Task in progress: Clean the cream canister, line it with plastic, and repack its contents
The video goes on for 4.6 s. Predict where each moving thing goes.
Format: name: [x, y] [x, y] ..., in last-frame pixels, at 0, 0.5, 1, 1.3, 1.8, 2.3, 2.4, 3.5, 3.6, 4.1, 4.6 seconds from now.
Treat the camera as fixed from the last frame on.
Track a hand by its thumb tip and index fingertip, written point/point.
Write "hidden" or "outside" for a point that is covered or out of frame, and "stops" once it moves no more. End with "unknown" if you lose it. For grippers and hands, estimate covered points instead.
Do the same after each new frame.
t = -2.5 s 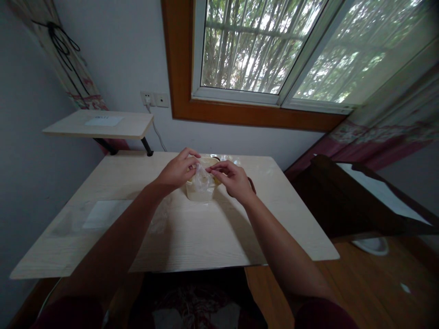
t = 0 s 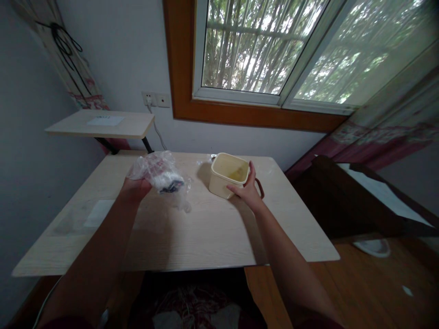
clear plastic bag with white contents: [163, 175] [165, 175] [175, 184] [182, 187] [184, 187] [180, 190] [181, 190] [181, 192] [180, 192] [175, 191] [174, 194]
left hand: [140, 154]/[153, 157] [144, 155]/[154, 154] [158, 165]/[166, 167] [169, 178]/[173, 176] [159, 171]/[160, 170] [169, 183]/[167, 172] [166, 180]/[165, 171] [167, 189]/[162, 191] [164, 183]/[160, 187] [151, 167]/[147, 169] [167, 174]/[164, 177]
right hand: [228, 187]/[251, 162] [232, 189]/[253, 166] [210, 206]/[212, 193] [188, 206]/[199, 181] [201, 203]/[199, 188] [189, 207]/[183, 192] [190, 207]/[183, 195] [195, 206]/[187, 195] [194, 207]/[187, 196] [194, 208]/[187, 200] [166, 213]/[170, 175]

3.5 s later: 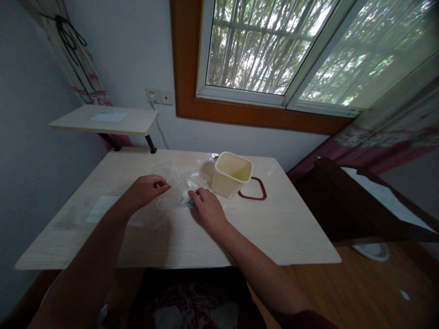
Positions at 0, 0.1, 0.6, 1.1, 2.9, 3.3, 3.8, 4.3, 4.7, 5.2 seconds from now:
clear plastic bag with white contents: [184, 190] [183, 190] [179, 189] [177, 192] [179, 207] [187, 204] [188, 214] [187, 209] [192, 212] [185, 201]
left hand: [170, 187]/[165, 189] [167, 180]/[164, 185] [155, 164]/[151, 166] [172, 171]/[168, 174] [168, 178]/[165, 180] [146, 169]/[145, 172] [174, 195]/[191, 183] [163, 185]/[164, 186] [159, 179]/[161, 180] [169, 173]/[160, 151]
right hand: [197, 205]/[190, 193] [197, 205]/[190, 194] [197, 206]/[190, 198] [169, 211]/[174, 172] [168, 196]/[165, 183] [182, 194]/[179, 190] [179, 192]/[180, 191] [183, 193]/[180, 193] [184, 199]/[180, 190] [178, 171]/[175, 180]

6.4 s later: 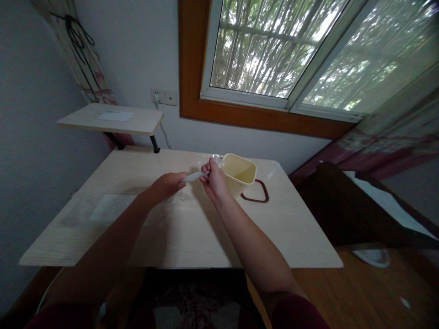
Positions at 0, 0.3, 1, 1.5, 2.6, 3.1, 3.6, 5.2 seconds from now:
clear plastic bag with white contents: [189, 180] [188, 180] [192, 175] [192, 178] [183, 186] [194, 180] [199, 175] [200, 177]
left hand: [183, 183]/[183, 186] [191, 183]/[193, 175] [190, 178]/[191, 178] [190, 184]/[189, 184] [181, 173]/[186, 169] [183, 189]/[182, 182] [181, 187]/[180, 185] [184, 189]/[182, 188]
right hand: [210, 153]/[209, 168] [202, 157]/[200, 172] [194, 169]/[192, 171] [197, 167]/[197, 172] [181, 179]/[182, 187] [185, 176]/[188, 181] [186, 184]/[187, 184] [186, 191]/[189, 190]

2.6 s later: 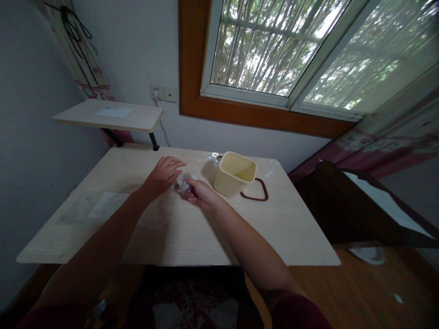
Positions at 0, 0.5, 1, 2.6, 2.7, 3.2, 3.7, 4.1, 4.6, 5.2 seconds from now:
clear plastic bag with white contents: [183, 184] [194, 178] [199, 173] [200, 175] [200, 176] [202, 175] [201, 173] stops
left hand: [181, 171]/[186, 167] [183, 187]/[182, 180] [181, 185]/[180, 183] [184, 187]/[181, 186] [184, 187]/[181, 186] [187, 188]/[183, 186] [187, 189]/[184, 185] [186, 188]/[183, 187] [187, 185]/[183, 184] [182, 185]/[182, 190]
right hand: [181, 177]/[182, 185] [185, 174]/[188, 179] [185, 182]/[187, 182] [186, 189]/[189, 188] stops

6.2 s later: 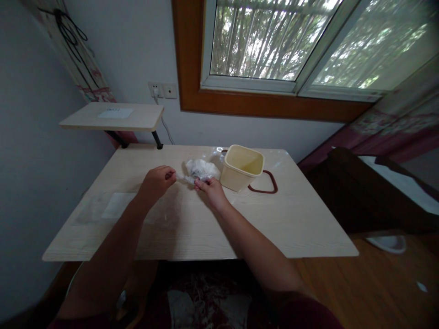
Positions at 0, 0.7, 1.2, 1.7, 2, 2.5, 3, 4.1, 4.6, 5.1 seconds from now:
clear plastic bag with white contents: [200, 171] [200, 172] [199, 182] [196, 186] [195, 178] [190, 177] [228, 183] [292, 183] stops
left hand: [175, 175]/[176, 175] [175, 180]/[180, 183] [180, 171]/[179, 176] [187, 169]/[188, 164] [182, 168]/[182, 166] [188, 172]/[184, 166] [184, 175]/[183, 168] [174, 190]/[174, 188] [168, 190]/[169, 189] [139, 201]/[141, 196]
right hand: [194, 181]/[196, 182] [195, 179]/[197, 179] [198, 178]/[203, 184] [201, 171]/[200, 174] [219, 165]/[213, 166] [200, 175]/[200, 169] [242, 172]/[243, 167] [292, 184]/[291, 180] [296, 186]/[290, 174] [278, 187]/[274, 182]

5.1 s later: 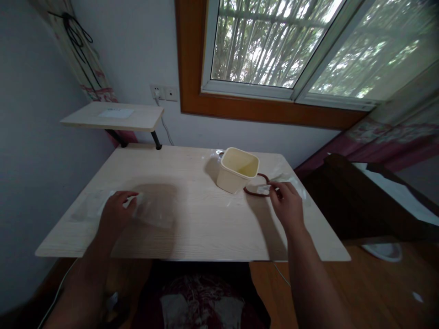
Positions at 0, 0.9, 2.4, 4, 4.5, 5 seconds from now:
cream canister: [237, 170] [237, 170] [237, 170] [231, 168] [204, 163] [205, 160]
empty clear plastic bag: [123, 206] [128, 202] [126, 173] [127, 196] stops
left hand: [136, 199]/[138, 194] [142, 194]/[133, 186] [119, 179]/[124, 182] [218, 186]/[219, 165] [199, 183]/[189, 158] [200, 182]/[197, 155]
right hand: [272, 189]/[268, 184] [180, 224]/[178, 205] [144, 215]/[139, 205] [235, 190]/[241, 176] [219, 181]/[218, 169] [217, 177]/[214, 169]

